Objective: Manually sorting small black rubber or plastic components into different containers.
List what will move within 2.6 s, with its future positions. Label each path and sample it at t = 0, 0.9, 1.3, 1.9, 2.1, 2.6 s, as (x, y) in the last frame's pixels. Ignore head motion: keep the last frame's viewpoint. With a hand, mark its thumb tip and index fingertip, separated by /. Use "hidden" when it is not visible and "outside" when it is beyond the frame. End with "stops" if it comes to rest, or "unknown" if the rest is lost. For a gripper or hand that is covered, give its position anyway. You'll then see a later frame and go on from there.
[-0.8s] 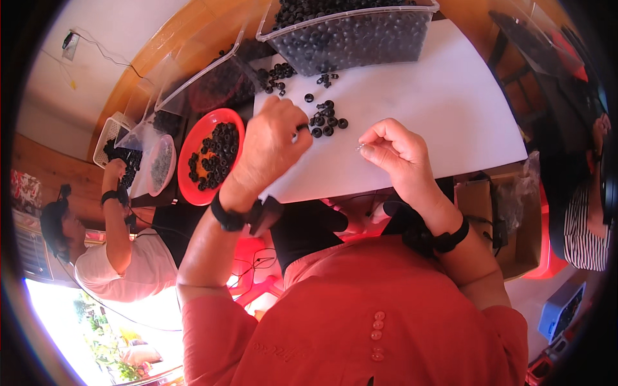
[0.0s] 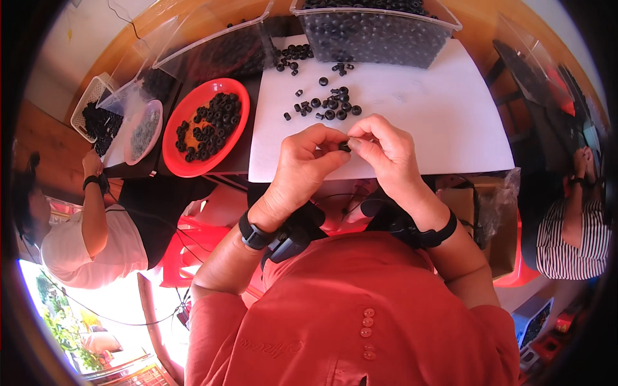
round black plastic cap: (344, 147) (311, 139) (294, 140) (293, 142) (287, 138) (291, 104)
small black cylindrical piece: (287, 116) (287, 116) (287, 114) (288, 111) (286, 123) (283, 167)
left hand: (346, 158)/(346, 144) (309, 145)/(312, 135) (290, 145)/(293, 132) (290, 146)/(293, 136) (284, 141)/(288, 132) (278, 107)/(290, 103)
right hand: (352, 142)/(356, 138) (332, 114)/(328, 112) (304, 118)/(296, 113) (297, 109)/(294, 105) (309, 104)/(314, 101) (292, 170)/(297, 167)

